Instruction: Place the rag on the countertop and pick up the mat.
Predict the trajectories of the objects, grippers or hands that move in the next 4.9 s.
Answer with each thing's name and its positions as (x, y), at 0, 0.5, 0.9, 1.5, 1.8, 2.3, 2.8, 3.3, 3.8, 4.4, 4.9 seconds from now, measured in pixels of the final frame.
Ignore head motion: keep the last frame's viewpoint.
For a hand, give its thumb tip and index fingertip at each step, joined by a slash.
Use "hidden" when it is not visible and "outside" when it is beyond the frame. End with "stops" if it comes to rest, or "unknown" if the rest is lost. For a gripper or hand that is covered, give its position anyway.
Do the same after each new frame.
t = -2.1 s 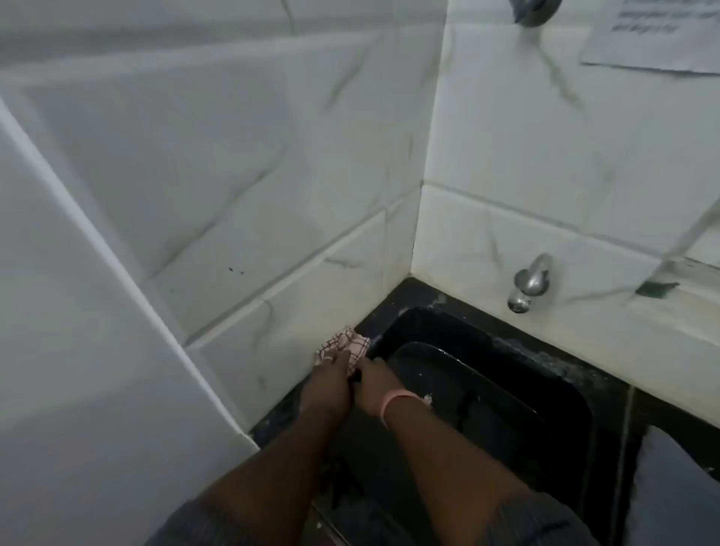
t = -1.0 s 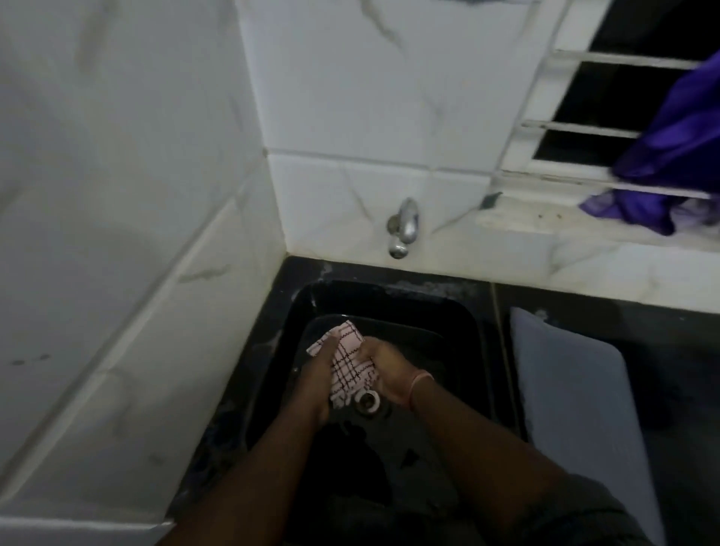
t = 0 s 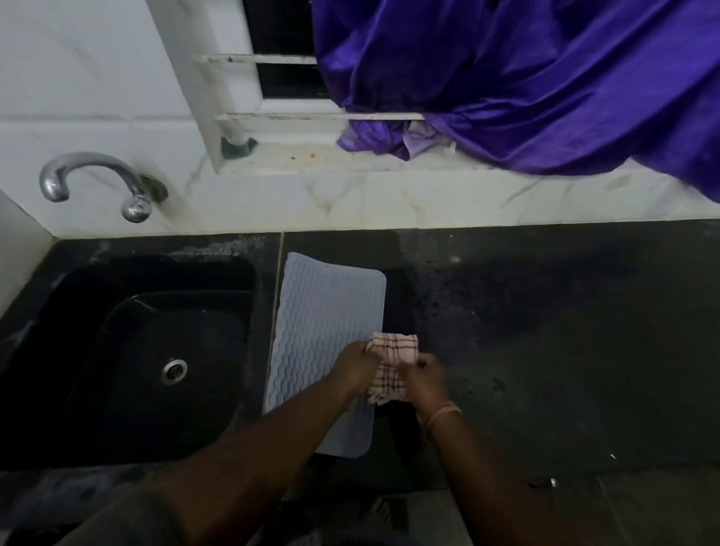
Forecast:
checkered rag: (393, 366) (417, 360) (429, 369) stops
gray ribbed silicone mat: (326, 349) (326, 349) (329, 353) (338, 350) (341, 349) (318, 357) (311, 365) (276, 346) (267, 325) (320, 345) (330, 352)
left hand: (375, 354)/(387, 356) (368, 343)/(378, 339) (281, 350)/(278, 346) (305, 347)/(295, 363) (322, 350)/(306, 356) (246, 352)/(234, 346) (238, 381)/(240, 375) (244, 384)/(243, 375) (248, 376)/(251, 371) (249, 377)/(254, 378) (256, 383)/(260, 376)
right hand: (401, 365)/(402, 360) (417, 359)/(432, 340) (355, 373)/(354, 359) (353, 358)/(356, 363) (354, 359)/(357, 364) (354, 356)/(359, 362) (358, 327)/(363, 320) (269, 247)/(259, 242) (227, 223)/(213, 225) (352, 274)/(349, 277) (389, 331)/(391, 332)

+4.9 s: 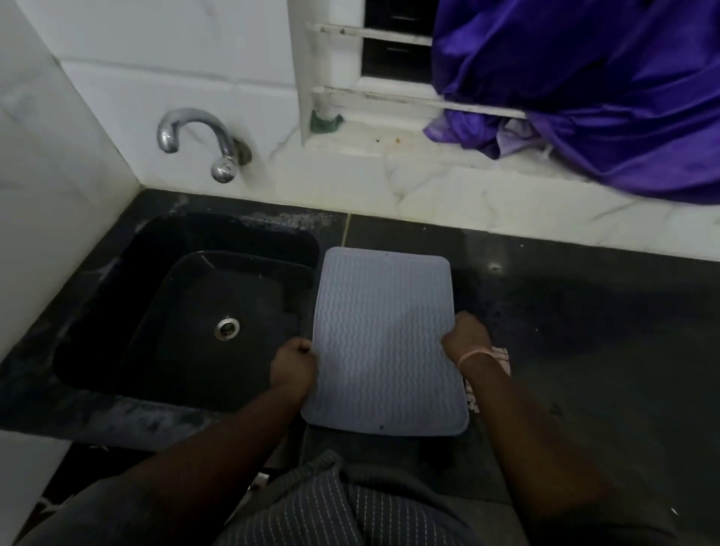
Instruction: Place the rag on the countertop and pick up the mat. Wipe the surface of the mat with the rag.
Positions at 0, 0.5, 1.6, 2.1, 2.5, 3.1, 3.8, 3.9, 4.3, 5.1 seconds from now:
checkered rag: (494, 366) (478, 359) (331, 395) (374, 323) (334, 389) (327, 380) (330, 350) (333, 344) (339, 270) (346, 228)
gray ribbed silicone mat: (385, 341) (390, 346) (386, 349) (386, 350) (394, 341) (397, 341) (397, 348) (399, 349) (395, 347) (392, 338)
left hand: (311, 356)/(315, 351) (312, 380)/(317, 367) (310, 419)/(318, 416) (309, 408)/(314, 415) (314, 406)/(310, 417) (307, 405)/(305, 414) (327, 366)/(313, 346) (324, 369)/(314, 346) (329, 365)/(322, 353) (340, 344)/(334, 333)
right hand: (449, 333)/(450, 334) (472, 370)/(488, 356) (340, 421)/(325, 389) (378, 328)/(369, 321) (355, 396)/(329, 395) (345, 387)/(321, 381) (348, 355)/(320, 353) (351, 343)/(325, 343) (336, 277)/(331, 267) (356, 238)/(344, 231)

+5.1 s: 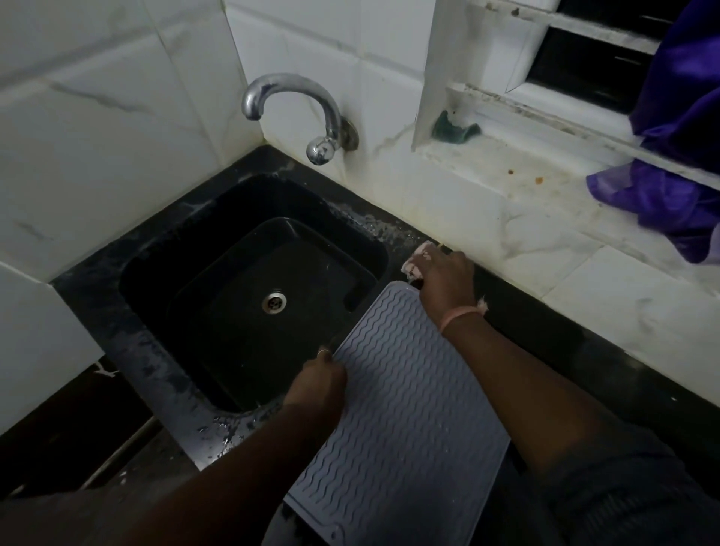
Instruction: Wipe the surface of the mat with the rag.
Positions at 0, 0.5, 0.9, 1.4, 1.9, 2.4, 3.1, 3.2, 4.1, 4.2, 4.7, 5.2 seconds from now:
checkered rag: (420, 260) (388, 299) (368, 301) (394, 284) (392, 299) (364, 328) (333, 384) (329, 396) (341, 358) (345, 341) (315, 397) (276, 454)
gray ribbed silicone mat: (405, 417) (410, 414) (409, 418) (409, 411) (405, 420) (392, 432) (400, 431) (401, 435) (390, 440) (386, 442) (381, 440) (381, 439)
left hand: (343, 390)/(346, 372) (343, 391)/(347, 373) (342, 386)/(344, 374) (342, 383)/(346, 370) (344, 374)/(348, 366) (326, 378)/(331, 375) (308, 408)/(306, 406) (303, 413)/(313, 402) (274, 445)/(279, 433) (260, 457)/(275, 436) (246, 455)/(250, 463) (241, 455)/(240, 467)
right hand: (427, 276)/(418, 261) (389, 307)/(384, 288) (380, 315)/(359, 304) (391, 290)/(389, 279) (396, 325)/(386, 294) (354, 332)/(352, 330) (338, 406)/(326, 374) (335, 412)/(320, 393) (345, 363)/(335, 354) (351, 354)/(340, 337) (328, 403)/(314, 392) (286, 457)/(273, 445)

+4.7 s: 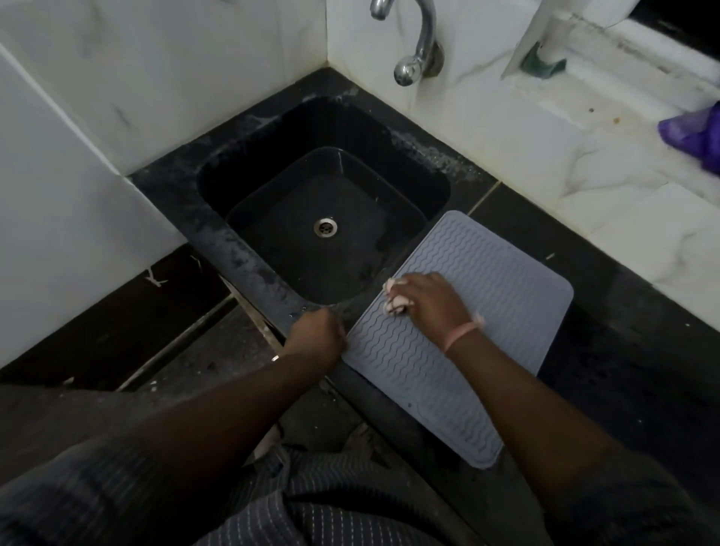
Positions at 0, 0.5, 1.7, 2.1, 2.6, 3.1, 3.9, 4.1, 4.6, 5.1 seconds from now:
checkered rag: (396, 296) (365, 336) (384, 303) (373, 320) (412, 278) (442, 225) (416, 255) (437, 234) (416, 259) (435, 235)
left hand: (337, 337)/(341, 343) (333, 336)/(333, 345) (336, 340)/(335, 344) (354, 320)/(356, 323) (373, 302)/(380, 299) (388, 293)/(388, 291) (404, 276)/(407, 267) (408, 282)/(410, 263) (394, 285)/(400, 274) (399, 286)/(412, 253)
right hand: (408, 302)/(394, 292) (377, 338)/(361, 330) (391, 302)/(382, 301) (382, 330)/(369, 318) (417, 281)/(406, 273) (456, 229)/(444, 223) (419, 255)/(416, 253) (443, 235)/(436, 228) (420, 260)/(416, 255) (446, 236)/(438, 233)

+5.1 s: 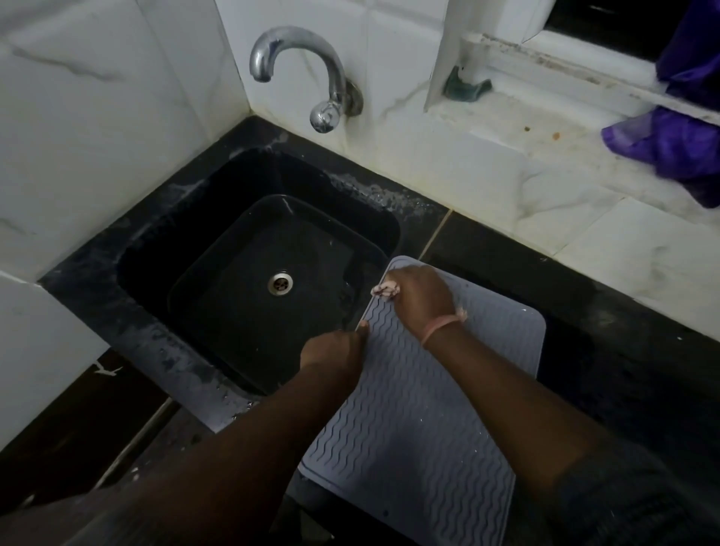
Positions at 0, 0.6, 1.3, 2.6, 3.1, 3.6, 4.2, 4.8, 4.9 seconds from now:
checkered rag: (386, 289) (393, 273) (373, 301) (353, 369) (358, 353) (323, 443) (301, 481) (315, 469) (315, 461)
left hand: (354, 357)/(364, 313) (349, 373)/(366, 320) (346, 364)/(365, 318) (340, 358)/(351, 348) (335, 373)/(345, 372) (336, 377)/(344, 372) (321, 399)/(327, 393) (323, 402)/(320, 392) (319, 411)/(327, 393)
right hand: (397, 290)/(389, 286) (408, 277)/(401, 270) (386, 307)/(380, 301) (367, 372)/(357, 373) (375, 356)/(362, 354) (342, 447)/(327, 435) (307, 484)/(304, 475) (323, 473)/(313, 466) (308, 467)/(313, 454)

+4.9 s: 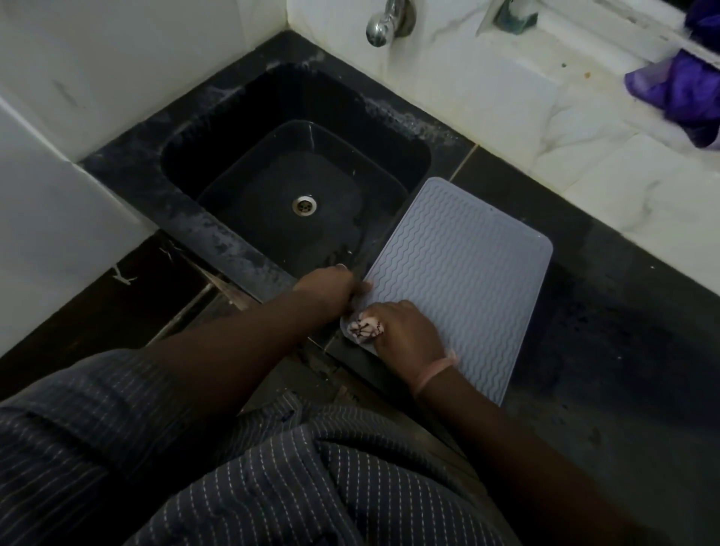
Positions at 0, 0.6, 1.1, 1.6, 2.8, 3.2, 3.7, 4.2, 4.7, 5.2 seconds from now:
checkered rag: (366, 326) (366, 327) (377, 301) (413, 235) (413, 240) (420, 219) (433, 189) (425, 203) (437, 173) (437, 180)
left hand: (365, 292)/(368, 283) (372, 290)/(359, 291) (363, 295)/(359, 285) (360, 297)/(376, 266) (383, 273)/(389, 250) (390, 260)/(390, 245) (391, 256)/(401, 222) stops
right hand: (362, 328)/(362, 324) (362, 330)/(362, 324) (384, 304)/(379, 301) (416, 243)/(418, 241) (413, 241)/(414, 243) (420, 221)/(421, 223) (439, 193)/(441, 190) (428, 206)/(429, 201) (443, 181)/(446, 178) (445, 187)/(446, 185)

